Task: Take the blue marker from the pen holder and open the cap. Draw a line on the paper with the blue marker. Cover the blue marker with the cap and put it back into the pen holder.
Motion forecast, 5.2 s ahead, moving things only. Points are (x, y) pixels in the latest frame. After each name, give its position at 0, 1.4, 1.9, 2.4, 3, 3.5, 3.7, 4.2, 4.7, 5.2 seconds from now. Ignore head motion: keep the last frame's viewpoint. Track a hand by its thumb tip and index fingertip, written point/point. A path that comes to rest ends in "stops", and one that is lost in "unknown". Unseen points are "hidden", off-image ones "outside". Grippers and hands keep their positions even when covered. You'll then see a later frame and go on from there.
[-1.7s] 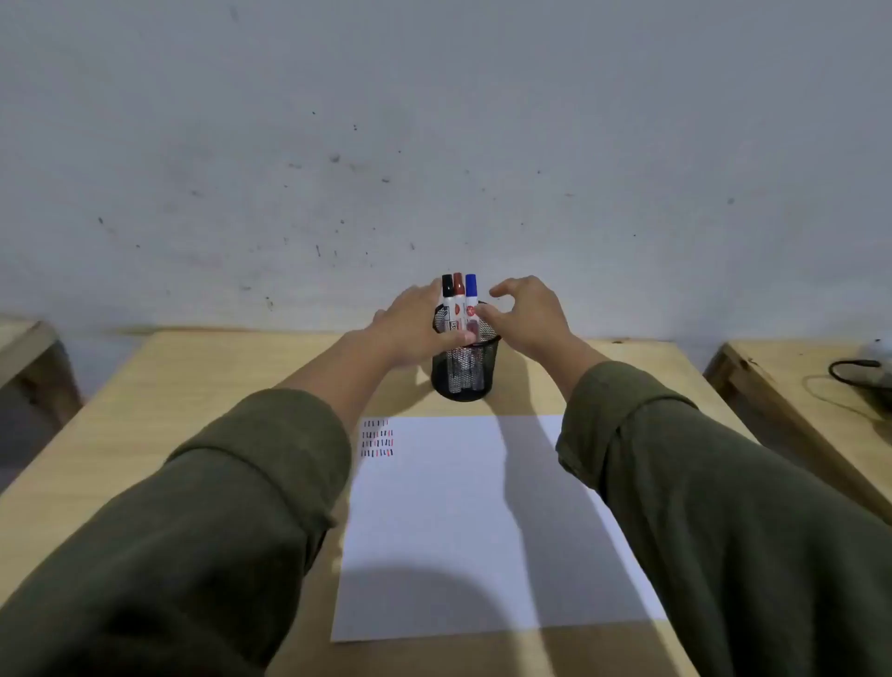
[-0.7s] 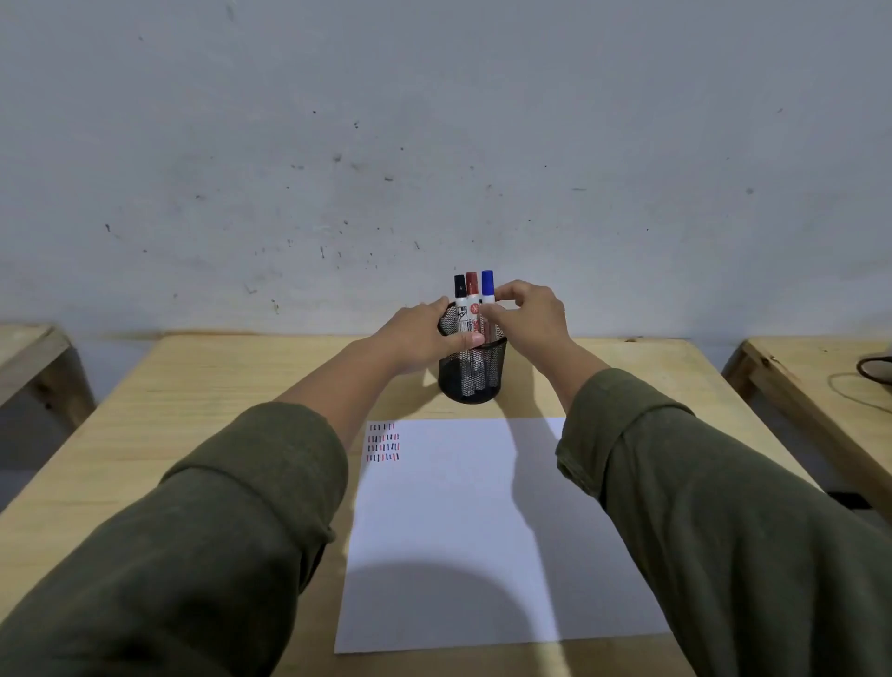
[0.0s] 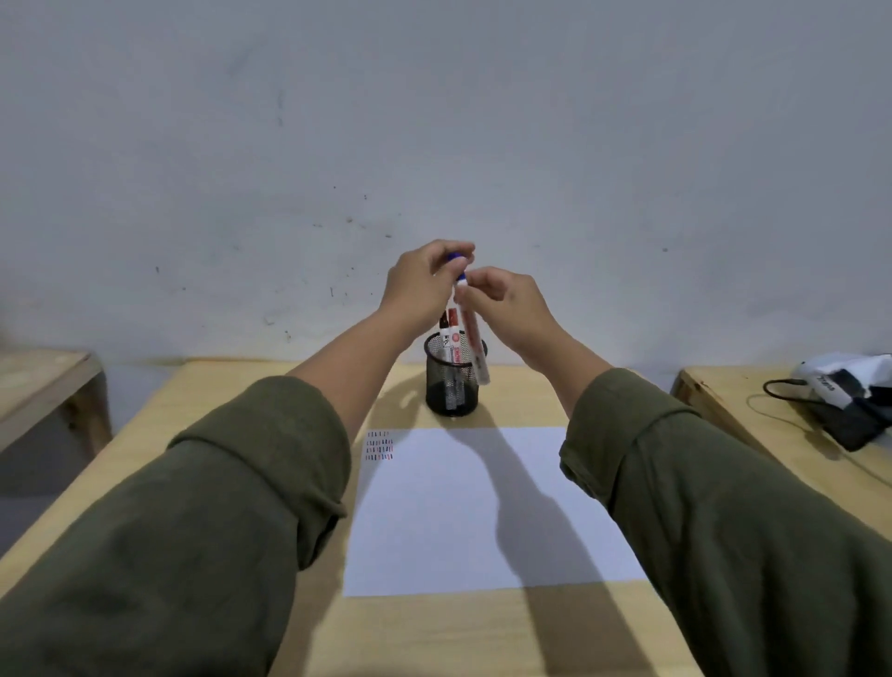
blue marker: (471, 329) (467, 374) (439, 407) (413, 429) (409, 437) (410, 435) (416, 435) (434, 421) (460, 394) (458, 389)
blue marker cap: (456, 262) (350, 383) (332, 458) (327, 463) (327, 463) (327, 463) (327, 463) (327, 448) (376, 412) (393, 402)
left hand: (462, 263)/(476, 251) (361, 389)/(360, 379) (342, 472)/(336, 446) (359, 515)/(358, 489) (358, 515)/(361, 487) (359, 514)/(361, 487) (358, 509)/(355, 480) (328, 453)/(338, 440) (380, 418)/(383, 404) (397, 406)/(402, 395)
right hand: (460, 286)/(453, 286) (453, 390)/(443, 372) (408, 418)/(406, 426) (385, 440)/(378, 454) (381, 447)/(375, 461) (384, 447)/(377, 463) (387, 444)/(380, 459) (398, 426)/(395, 428) (420, 398)/(413, 401) (417, 391)/(411, 401)

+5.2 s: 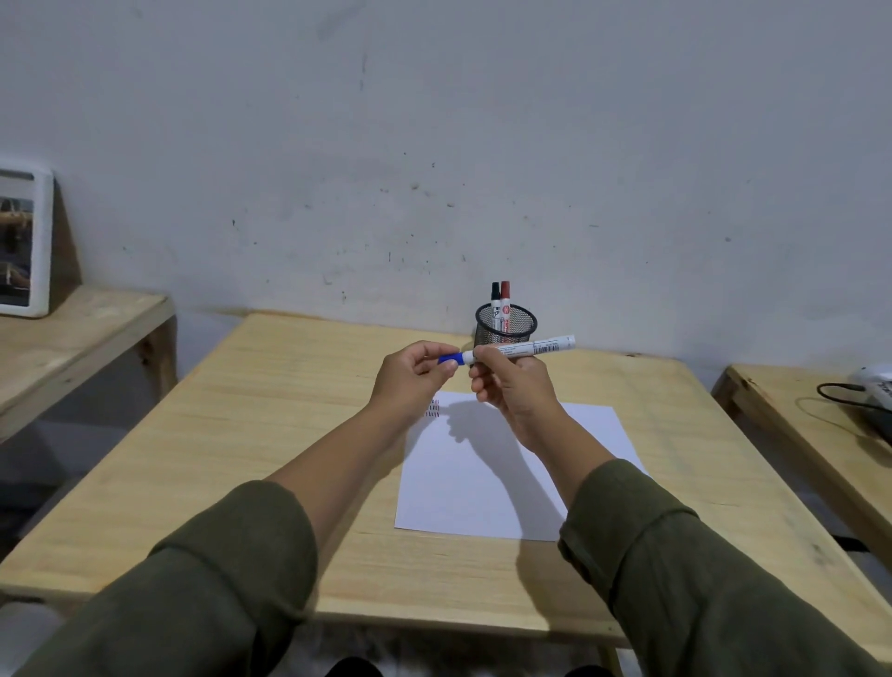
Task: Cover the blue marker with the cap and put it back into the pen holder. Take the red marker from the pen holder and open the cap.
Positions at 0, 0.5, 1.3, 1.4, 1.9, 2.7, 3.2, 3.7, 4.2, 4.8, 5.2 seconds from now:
blue marker: (516, 350) (510, 358) (504, 299) (523, 278) (526, 284) (516, 306) (503, 317) stops
blue marker cap: (452, 359) (442, 357) (507, 242) (534, 227) (536, 249) (519, 285) (503, 289) stops
red marker: (506, 315) (506, 315) (506, 315) (506, 315) (506, 315) (506, 315) (506, 315) (505, 316) (517, 278) (509, 272) (495, 343)
red marker cap: (505, 289) (505, 289) (505, 289) (505, 289) (505, 289) (505, 289) (505, 289) (505, 289) (530, 240) (520, 212) (477, 271)
left hand: (454, 363)/(460, 353) (444, 361)/(453, 351) (491, 252)/(490, 233) (489, 268)/(482, 250) (499, 310)/(475, 289) (497, 316)/(477, 301) (497, 317)/(479, 300) (497, 317)/(480, 299) (506, 287)/(496, 275) (513, 291)/(507, 286) (474, 275)/(492, 254)
right hand: (474, 350)/(468, 359) (466, 352)/(462, 351) (504, 294)/(496, 293) (520, 276)/(520, 267) (525, 271)/(529, 281) (512, 311)/(529, 311) (508, 294)/(509, 261) (499, 293)/(502, 281) (522, 245)/(535, 222) (510, 251)/(509, 249) (482, 304)/(474, 306)

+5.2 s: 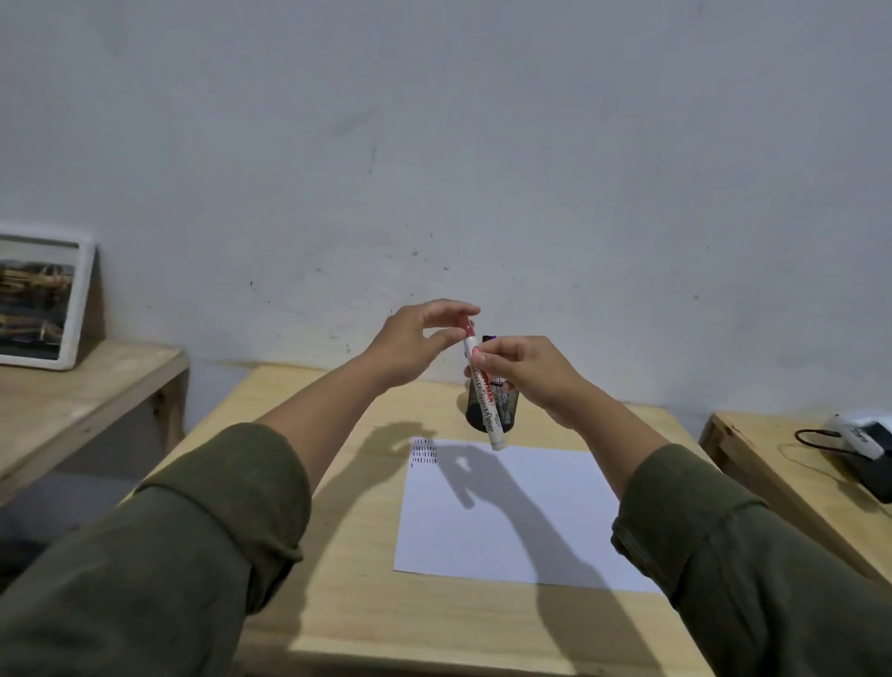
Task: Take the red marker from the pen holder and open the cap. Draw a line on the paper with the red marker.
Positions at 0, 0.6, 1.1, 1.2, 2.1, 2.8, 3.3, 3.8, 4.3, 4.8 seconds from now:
red marker: (485, 391) (525, 350) (506, 368) (502, 373) (495, 407) (482, 438) (465, 444) (461, 446) (462, 446) (478, 440)
red marker cap: (468, 328) (464, 352) (445, 375) (441, 379) hidden hidden (391, 459) stops
left hand: (465, 332)/(481, 313) (462, 349)/(464, 352) (438, 363)/(452, 375) (436, 367)/(449, 381) (389, 448)/(394, 444) (420, 502)/(412, 476) (419, 511)/(416, 485) (420, 511)/(417, 485) (420, 510)/(417, 484) (388, 464)/(397, 438)
right hand: (472, 357)/(466, 358) (498, 337)/(487, 352) (477, 361)/(470, 369) (473, 366)/(467, 372) (472, 410)/(466, 402) (453, 438)/(452, 436) (440, 447)/(440, 453) (436, 448)/(434, 455) (435, 452)/(435, 460) (449, 443)/(447, 443)

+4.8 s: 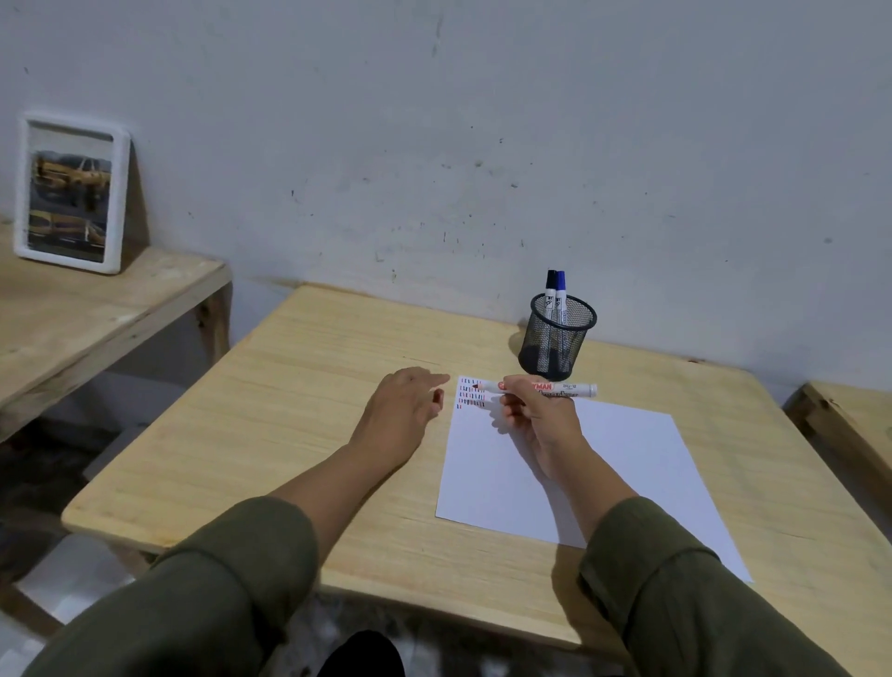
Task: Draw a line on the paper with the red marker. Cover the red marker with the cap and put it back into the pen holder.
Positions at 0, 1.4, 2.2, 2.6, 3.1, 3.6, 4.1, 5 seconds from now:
red marker: (538, 388) (606, 334) (600, 336) (598, 345) (597, 347) (556, 322) (584, 282) (580, 307)
red marker cap: (438, 396) (506, 332) (517, 334) (520, 346) (507, 327) (494, 308) (589, 223) (586, 273)
left hand: (433, 403)/(445, 376) (501, 338)/(505, 323) (515, 339)/(525, 329) (512, 341)/(523, 343) (522, 338)/(529, 353) (498, 315)/(510, 302) (575, 236)/(577, 205) (550, 309)/(534, 287)
right hand: (503, 388)/(501, 387) (553, 332)/(551, 317) (546, 336)/(542, 319) (547, 344)/(540, 339) (547, 343)/(539, 338) (579, 319)/(551, 310) (575, 279)/(576, 262) (577, 293)/(582, 296)

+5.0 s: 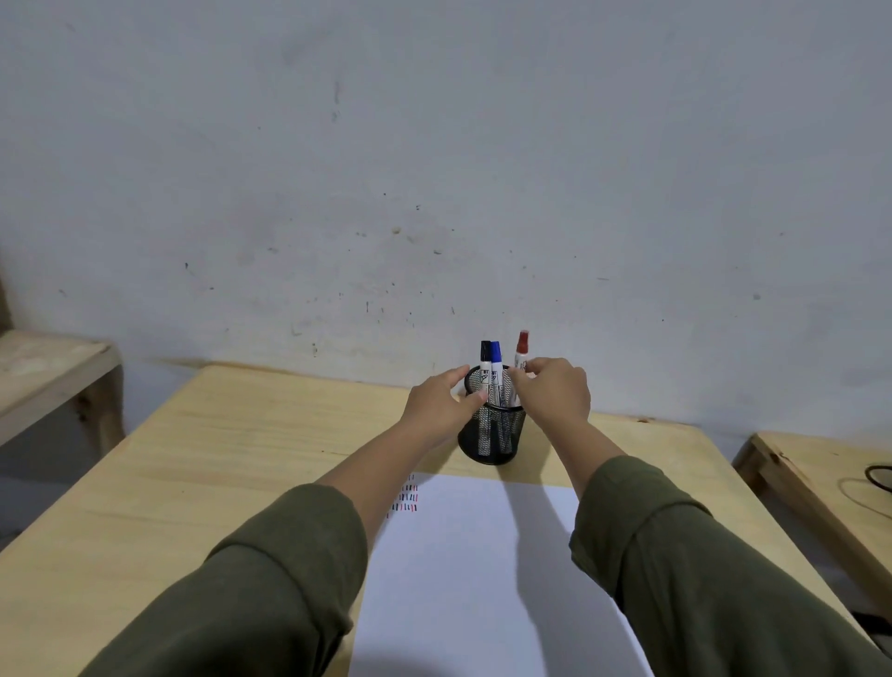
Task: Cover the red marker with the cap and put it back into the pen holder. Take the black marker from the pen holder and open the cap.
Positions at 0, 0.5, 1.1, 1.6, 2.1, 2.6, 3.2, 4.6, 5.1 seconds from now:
red marker: (517, 384) (517, 390) hidden hidden (499, 409) stops
red marker cap: (523, 342) (524, 351) (499, 393) stops
black marker: (485, 391) (485, 391) (485, 391) (488, 392) (495, 347) (510, 394) (485, 445) (523, 466) (486, 501)
black marker cap: (485, 350) (485, 350) (485, 350) (483, 357) (506, 298) (529, 306) (420, 378) (403, 430) (336, 484)
left hand: (485, 389)/(467, 361) (485, 389)/(469, 363) (484, 390)/(465, 362) (483, 392)/(467, 363) (487, 341)/(485, 323) (508, 377)/(509, 370) (433, 387)/(437, 376) (389, 416)/(407, 444) (343, 491)/(343, 483)
right hand: (514, 366)/(521, 366) (517, 374)/(525, 337) (487, 370)/(488, 334) (481, 368)/(478, 339) (499, 313)/(519, 261) (513, 336)/(514, 326) (493, 416)/(489, 387) (468, 441)/(459, 424) (443, 479)/(436, 467)

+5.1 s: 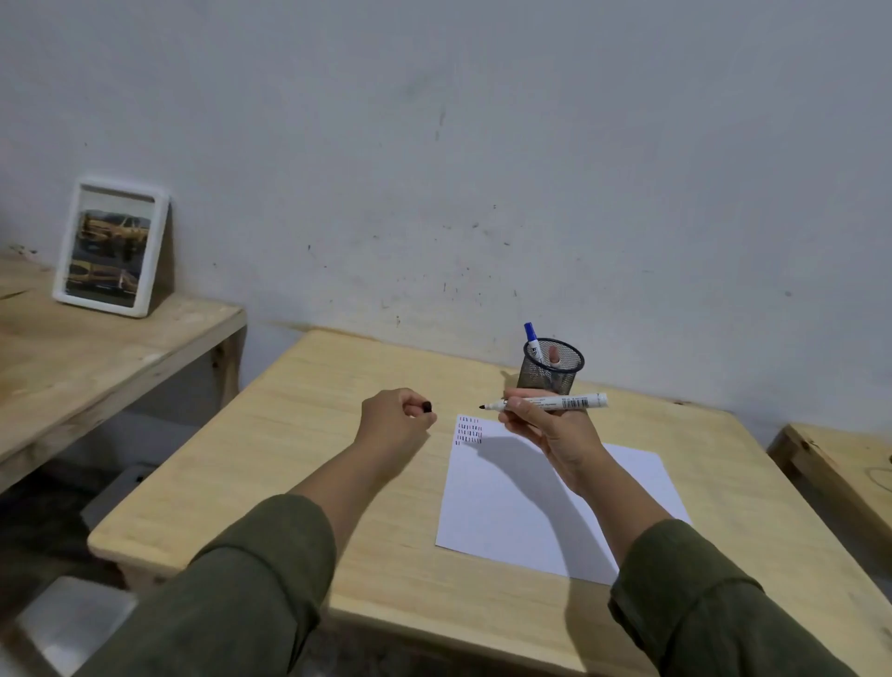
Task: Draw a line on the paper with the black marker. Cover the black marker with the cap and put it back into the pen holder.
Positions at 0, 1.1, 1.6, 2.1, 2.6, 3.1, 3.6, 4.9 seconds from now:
black marker: (548, 403) (518, 420) (513, 428) (512, 428) (512, 427) (521, 433) (550, 413) (578, 381)
black marker cap: (426, 408) (430, 437) (430, 437) (430, 437) (430, 437) (430, 437) (441, 414) (505, 372)
left hand: (431, 414)/(431, 408) (465, 494)/(459, 465) (464, 497)/(459, 465) (464, 497)/(458, 466) (464, 497)/(458, 467) (435, 445)/(436, 408) (438, 418)/(453, 416) (494, 375)/(509, 367)
right hand: (510, 404)/(506, 396) (482, 431)/(478, 427) (479, 438)/(472, 433) (479, 436)/(471, 432) (479, 436)/(471, 433) (487, 418)/(481, 423) (509, 408)/(508, 391) (536, 378)/(540, 376)

